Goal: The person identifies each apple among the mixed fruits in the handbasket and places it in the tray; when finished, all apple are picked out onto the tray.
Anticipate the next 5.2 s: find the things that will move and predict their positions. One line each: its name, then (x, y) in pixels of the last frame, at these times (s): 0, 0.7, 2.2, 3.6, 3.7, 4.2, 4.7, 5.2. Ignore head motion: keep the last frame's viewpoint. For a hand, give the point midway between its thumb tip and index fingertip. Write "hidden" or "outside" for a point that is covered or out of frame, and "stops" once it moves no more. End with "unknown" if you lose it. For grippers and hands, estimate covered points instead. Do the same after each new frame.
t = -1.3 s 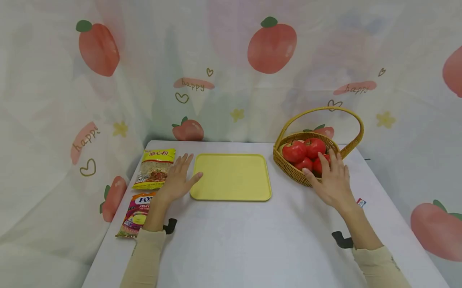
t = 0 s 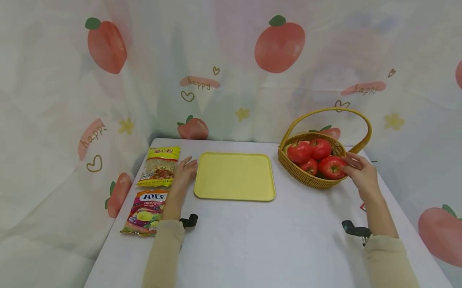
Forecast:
red apple: (332, 167) (331, 167) (326, 161) (284, 153) (283, 153) (274, 152) (264, 152) (251, 152)
right hand: (349, 158) (346, 159) (342, 152) (300, 144) (298, 144) (289, 143) (279, 144) (266, 144)

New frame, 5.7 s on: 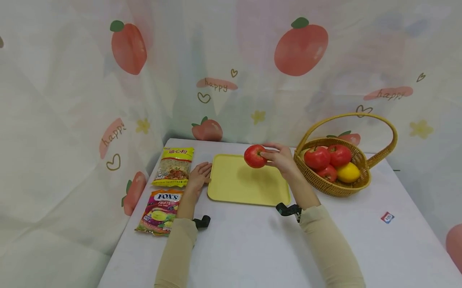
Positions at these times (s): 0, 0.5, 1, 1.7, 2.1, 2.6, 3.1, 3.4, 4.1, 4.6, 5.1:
red apple: (256, 156) (243, 158) (237, 158) (229, 159) stops
right hand: (269, 148) (256, 150) (249, 151) (241, 152) (240, 154) (244, 152) (260, 141) (274, 138) (319, 138) (332, 143) (333, 147)

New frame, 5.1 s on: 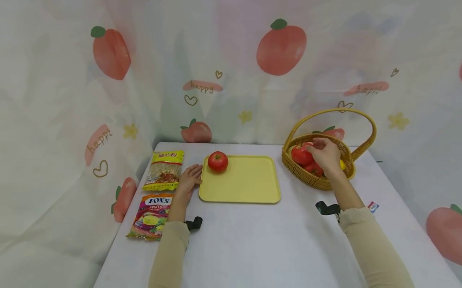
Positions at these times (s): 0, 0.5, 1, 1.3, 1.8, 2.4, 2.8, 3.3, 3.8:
red apple: (302, 154) (301, 154) (299, 152) (298, 150) (294, 148) (280, 147) (271, 146) (260, 147) (251, 152)
right hand: (318, 143) (314, 141) (313, 140) (313, 138) (309, 136) (295, 136) (286, 136) (274, 138) (265, 143)

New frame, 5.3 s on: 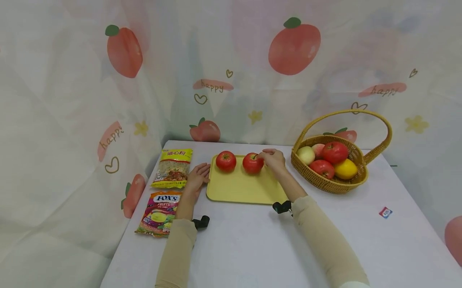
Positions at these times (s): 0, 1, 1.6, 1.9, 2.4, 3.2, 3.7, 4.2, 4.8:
red apple: (335, 153) (335, 153) (335, 153) (335, 153) (335, 153) (335, 153) (336, 149) (336, 147) (326, 149)
right hand: (268, 153) (299, 138) (328, 135) (339, 135) (355, 142) (352, 143) (351, 138) (351, 135) (340, 138)

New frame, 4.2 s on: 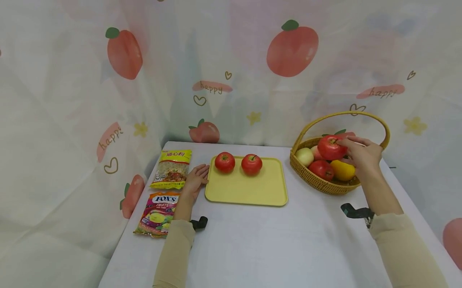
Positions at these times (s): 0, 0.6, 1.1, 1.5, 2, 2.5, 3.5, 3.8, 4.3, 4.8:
red apple: (331, 148) (321, 150) (305, 154) (294, 155) (279, 158) (264, 164) (239, 176) (234, 178) (229, 181) (225, 184)
right hand: (349, 136) (338, 139) (323, 143) (311, 145) (295, 147) (279, 153) (253, 164) (248, 167) (241, 171) (238, 173)

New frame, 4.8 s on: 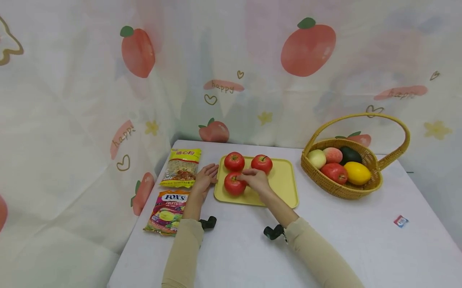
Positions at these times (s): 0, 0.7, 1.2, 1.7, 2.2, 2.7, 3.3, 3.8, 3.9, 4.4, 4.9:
right hand: (248, 174) (267, 164) (282, 156) (300, 147) (318, 142) (333, 143) (343, 154) (342, 164) (341, 165) (341, 166) (341, 162)

